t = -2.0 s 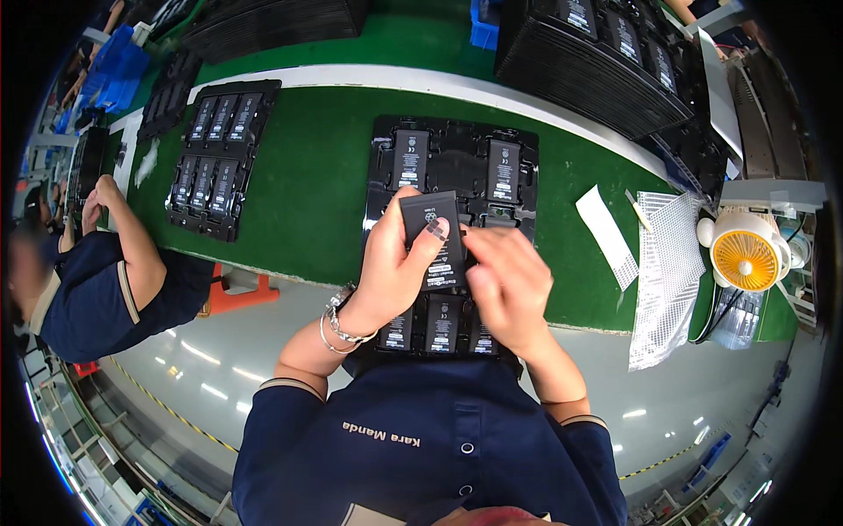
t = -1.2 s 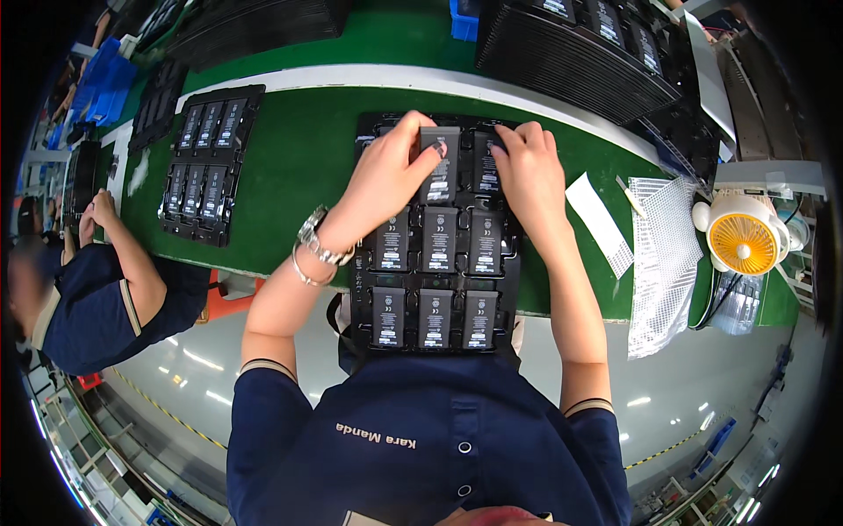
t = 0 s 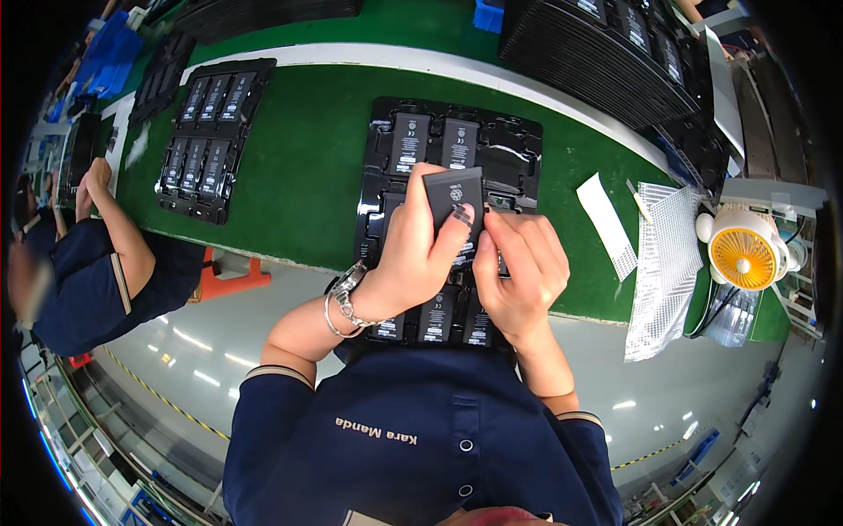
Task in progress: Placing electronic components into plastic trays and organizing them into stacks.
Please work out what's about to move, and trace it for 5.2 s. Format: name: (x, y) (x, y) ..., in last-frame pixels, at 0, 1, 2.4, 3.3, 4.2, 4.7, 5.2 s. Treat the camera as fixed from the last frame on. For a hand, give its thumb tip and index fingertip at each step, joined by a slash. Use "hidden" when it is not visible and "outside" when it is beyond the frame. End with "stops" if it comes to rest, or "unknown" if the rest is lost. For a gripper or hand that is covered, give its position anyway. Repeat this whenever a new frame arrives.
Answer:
black phone battery: (456, 214) (476, 213) (499, 159) stops
black phone battery: (393, 210) hidden (416, 251) (395, 229) hidden hidden hidden
black phone battery: (448, 229) (448, 229) (448, 229) (446, 234) (413, 225) (423, 239) (424, 242)
left hand: (470, 210)/(453, 177) (432, 233)/(420, 214) (423, 225)/(414, 207) (400, 219)/(392, 194) (419, 211)/(417, 196) (432, 229)/(424, 209) (435, 233)/(434, 223)
right hand: (486, 233)/(488, 207) (493, 182)/(490, 164) (449, 265)/(449, 244) (464, 215)/(467, 202) (443, 251)/(444, 214) (446, 260)/(453, 228) (457, 228)/(452, 239)

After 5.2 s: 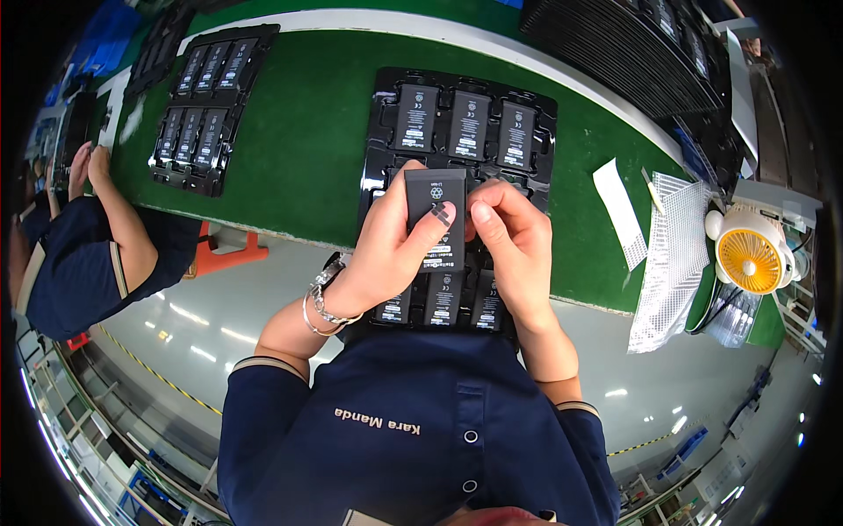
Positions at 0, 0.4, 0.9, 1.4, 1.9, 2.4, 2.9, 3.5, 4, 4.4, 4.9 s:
black phone battery: (436, 218) (449, 213) (456, 211) hidden hidden hidden hidden hidden (457, 209) stops
black phone battery: (509, 201) (509, 201) (505, 220) (497, 222) (439, 198) (441, 209) (459, 225) (498, 223) (506, 218) stops
black phone battery: (393, 305) (393, 305) (393, 305) (393, 305) (393, 305) (393, 305) (393, 305) (393, 305) (393, 305) (397, 302) (405, 238)
left hand: (448, 208)/(446, 198) (448, 191)/(448, 185) (444, 197)/(448, 171) (477, 218)/(475, 192) (449, 182)/(436, 155) (455, 194)/(439, 159) (474, 217)/(457, 180) (455, 226)/(450, 195) (388, 283)/(388, 259) (411, 307)/(397, 286) (422, 205)/(408, 194)
right hand: (473, 205)/(466, 217) (504, 194)/(496, 194) (514, 204)/(527, 188) (507, 197)/(516, 184) (471, 232)/(474, 190) (458, 244)/(473, 208) (490, 221)/(488, 226) (522, 201)/(519, 180) (532, 200)/(527, 192) (520, 202)/(521, 186) (463, 255)/(459, 218)

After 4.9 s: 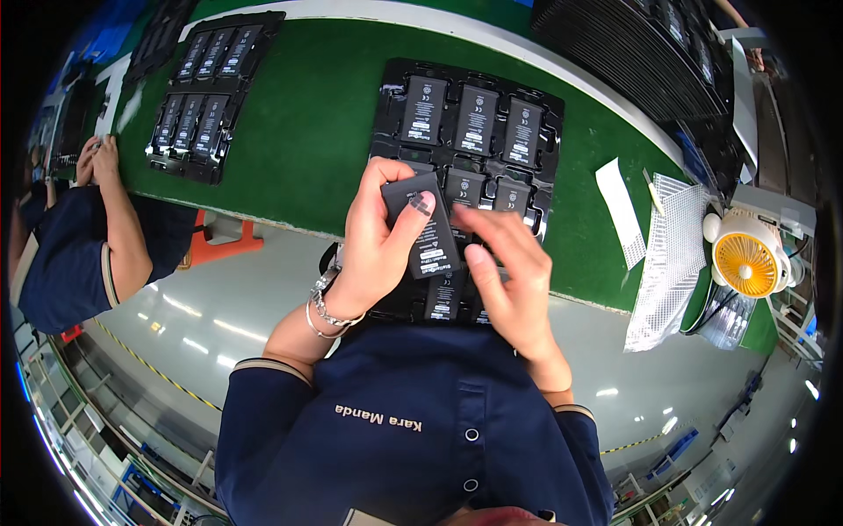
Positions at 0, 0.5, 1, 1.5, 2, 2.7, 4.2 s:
black phone battery: (421, 226) (425, 240) (428, 249) (402, 268) (395, 284) hidden hidden
black phone battery: (444, 296) (444, 296) (444, 296) (444, 296) (444, 294) (420, 231) (444, 291)
left hand: (428, 197)/(413, 185) (442, 214)/(422, 199) (439, 222)/(419, 205) (411, 248)/(395, 235) (402, 280)/(394, 247) (433, 214)/(438, 208) (440, 281)/(443, 259)
right hand: (467, 248)/(464, 211) (459, 257)/(462, 230) (460, 229)/(455, 241) (465, 258)/(470, 256) (457, 280)/(468, 272) (451, 252)/(456, 221) (501, 285)/(517, 275)

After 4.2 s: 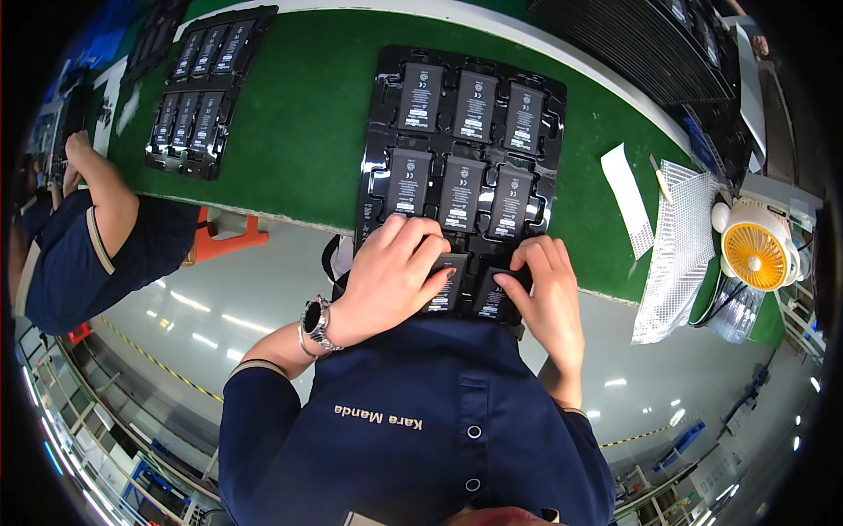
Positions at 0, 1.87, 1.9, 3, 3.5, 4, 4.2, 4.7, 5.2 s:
black phone battery: (474, 105) (474, 105) (474, 105) (474, 105) (474, 105) (474, 105) (429, 72) outside hidden
black phone battery: (523, 117) (523, 117) (523, 117) (523, 117) (523, 117) (523, 117) (489, 70) outside hidden
black phone battery: (408, 183) (408, 183) (408, 183) (408, 183) (408, 183) (408, 183) (380, 170) (315, 104) hidden
black phone battery: (460, 193) (460, 193) (460, 193) (460, 193) (460, 193) (460, 193) (435, 169) (413, 69) hidden
black phone battery: (510, 203) (510, 203) (510, 203) (510, 203) (510, 203) (510, 203) (494, 171) (530, 53) hidden
black phone battery: hidden hidden hidden (394, 276) (394, 276) (394, 276) (384, 268) (355, 286) outside
black phone battery: (444, 283) (442, 304) (442, 304) (442, 304) (442, 304) (442, 304) (434, 288) (461, 280) (683, 4)
black phone battery: (498, 293) (443, 249) (443, 249) (495, 282) (496, 280) (491, 270) (492, 260) (554, 228) (726, 48)
black plastic battery tray: (460, 191) (460, 191) (460, 191) (460, 191) (460, 191) (455, 186) (435, 170) (426, 92) outside
left hand: (442, 273)/(444, 250) (458, 224)/(449, 205) (458, 224)/(450, 207) (378, 205)/(367, 172) (376, 206)/(371, 172) (372, 203)/(364, 171) (354, 201)/(344, 174) (240, 211)/(248, 170) (334, 162)/(335, 130)
right hand: (505, 276)/(521, 265) (476, 235)/(474, 241) (478, 235)/(474, 240) (533, 260)/(546, 237) (508, 263)/(516, 254) (529, 246)/(548, 221) (520, 246)/(546, 193) (629, 214)/(609, 95) unknown

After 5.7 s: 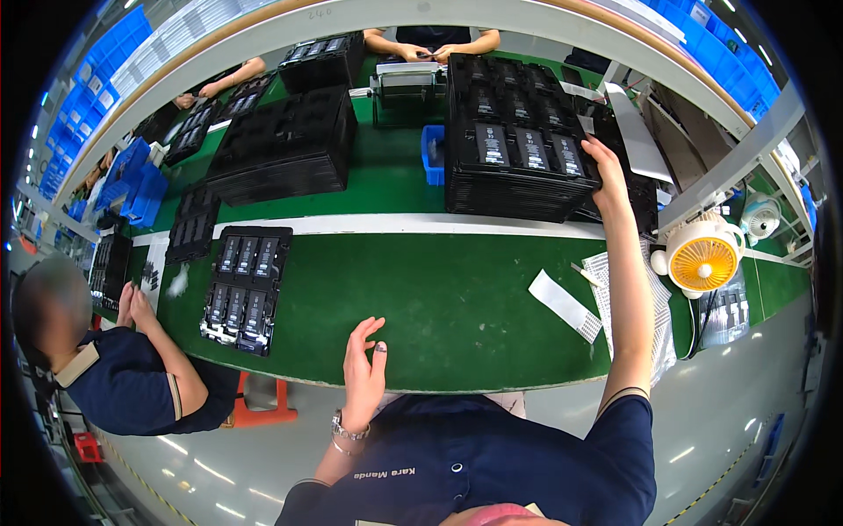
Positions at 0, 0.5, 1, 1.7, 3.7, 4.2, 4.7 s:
left hand: (381, 345)/(371, 320) (406, 346)/(395, 319) (417, 345)/(407, 319) (422, 342)/(417, 318) unknown

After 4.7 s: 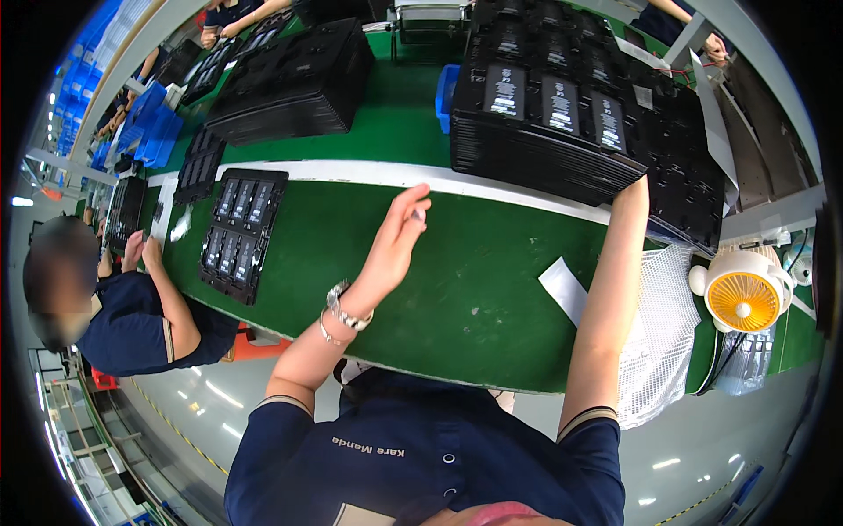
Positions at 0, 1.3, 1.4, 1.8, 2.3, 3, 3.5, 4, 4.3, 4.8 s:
black phone battery: hidden (481, 86) (472, 82) (431, 66) hidden hidden hidden hidden hidden hidden
black phone battery: hidden (538, 100) (527, 97) (478, 80) hidden hidden hidden hidden hidden hidden
black phone battery: hidden (589, 121) (580, 117) (529, 103) (513, 86) hidden hidden hidden hidden hidden
black plastic battery tray: hidden (547, 57) (540, 53) (517, 51) (495, 62) hidden hidden hidden hidden hidden
stack of black battery trays: hidden (532, 102) (524, 98) (498, 94) (497, 110) (496, 113) (496, 114) (511, 124) (511, 124) (495, 114)
left hand: (417, 212)/(425, 189) (429, 111)/(423, 79) (442, 113)/(422, 78) (432, 104)/(387, 67) (502, 139)/(501, 98) (536, 153)/(549, 113) (541, 155)/(548, 113) (532, 157)/(549, 113) (532, 163)/(549, 113) (536, 163)/(553, 113)

